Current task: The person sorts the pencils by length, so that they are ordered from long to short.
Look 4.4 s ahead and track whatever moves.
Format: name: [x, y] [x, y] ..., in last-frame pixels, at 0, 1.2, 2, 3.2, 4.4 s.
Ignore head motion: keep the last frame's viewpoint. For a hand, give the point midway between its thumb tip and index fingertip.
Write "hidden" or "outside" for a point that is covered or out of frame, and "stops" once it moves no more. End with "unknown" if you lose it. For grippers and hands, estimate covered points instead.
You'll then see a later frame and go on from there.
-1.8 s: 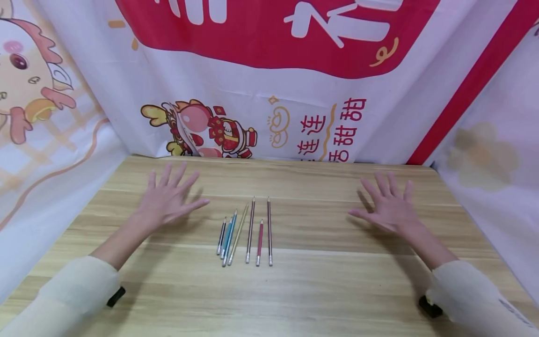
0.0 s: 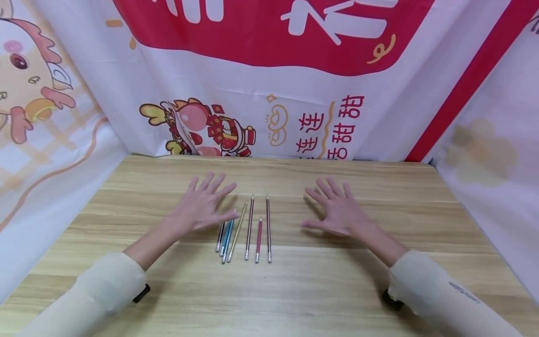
long dark red pencil: [269, 228] [269, 228] [269, 228] [283, 226] [295, 226]
left hand: [233, 198] [241, 207] [245, 211] [251, 216] [251, 220]
right hand: [300, 204] [270, 216] [260, 224] [273, 221] [286, 216]

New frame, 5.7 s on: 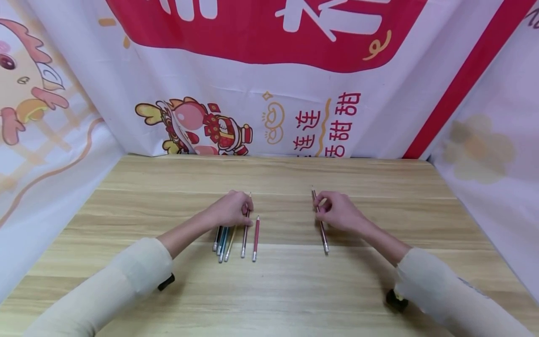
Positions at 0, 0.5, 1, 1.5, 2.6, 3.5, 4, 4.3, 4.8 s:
long dark red pencil: [320, 221] [325, 221] [330, 221] [331, 221] [339, 221] [345, 222] stops
long dark red pencil: [247, 227] [246, 225] [245, 225] [244, 225] [246, 223] [271, 219] [286, 219] [293, 219] [307, 219]
left hand: [250, 218] [249, 217] [245, 217] [246, 216] [252, 211] [275, 208] [288, 207] [295, 207] [308, 207]
right hand: [312, 212] [317, 212] [321, 212] [322, 212] [329, 213] [335, 213] stops

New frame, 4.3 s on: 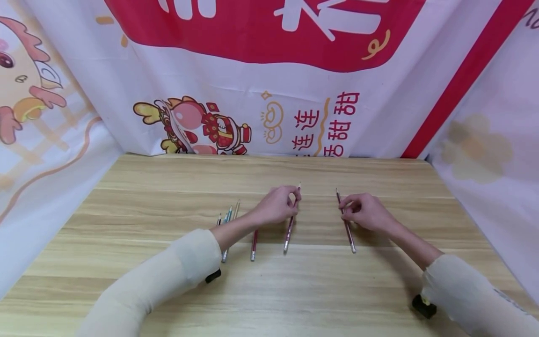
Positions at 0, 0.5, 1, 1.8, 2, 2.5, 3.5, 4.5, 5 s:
long dark red pencil: [292, 219] [306, 218] [313, 220] [324, 222] [325, 221] [328, 222] stops
left hand: [294, 207] [307, 206] [312, 209] [322, 211] stops

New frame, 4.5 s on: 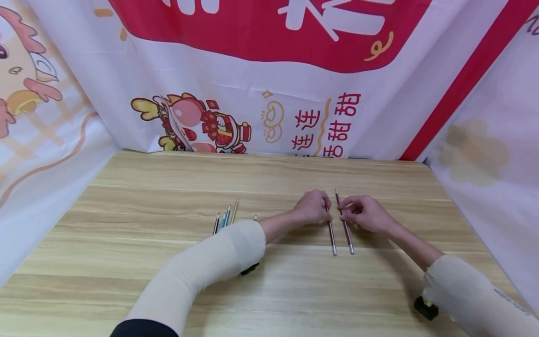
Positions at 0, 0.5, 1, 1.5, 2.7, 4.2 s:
left hand: [326, 214] [324, 214] [315, 210] [303, 206] [268, 199] [229, 202]
right hand: [336, 213] [336, 212] [340, 206] [330, 205] [307, 208] [262, 210]

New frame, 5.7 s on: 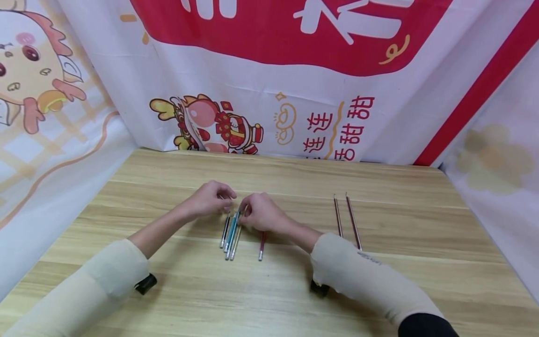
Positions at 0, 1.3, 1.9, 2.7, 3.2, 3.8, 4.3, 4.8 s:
gold pencil: [238, 233] [252, 228] [256, 225] [266, 223] [277, 220] [290, 219] [295, 219] [299, 218]
blue pencil: [232, 235] [232, 235] [232, 235] [232, 235] [236, 234] [242, 234] stops
left hand: [230, 200] [233, 206] [234, 208] [237, 214] [240, 216] [244, 217] [248, 216] [247, 214]
right hand: [235, 219] [245, 218] [247, 216] [257, 212] [269, 209] [282, 208] [287, 208] [290, 207]

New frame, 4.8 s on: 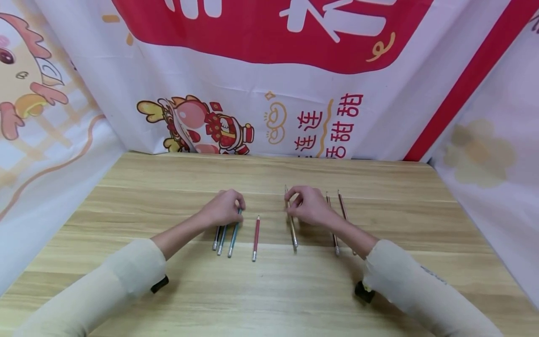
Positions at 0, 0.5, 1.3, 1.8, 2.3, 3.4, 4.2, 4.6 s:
gold pencil: [291, 217] [294, 218] [302, 217] [307, 219] [312, 220] [322, 224] stops
blue pencil: [235, 231] [232, 229] [230, 226] [234, 223] [243, 223] [260, 225] [277, 227] [287, 227]
left hand: [239, 214] [240, 214] [241, 208] [242, 206] [249, 204] [264, 206] [281, 208] [288, 208]
right hand: [282, 206] [285, 207] [294, 205] [299, 206] [305, 209] [314, 214] stops

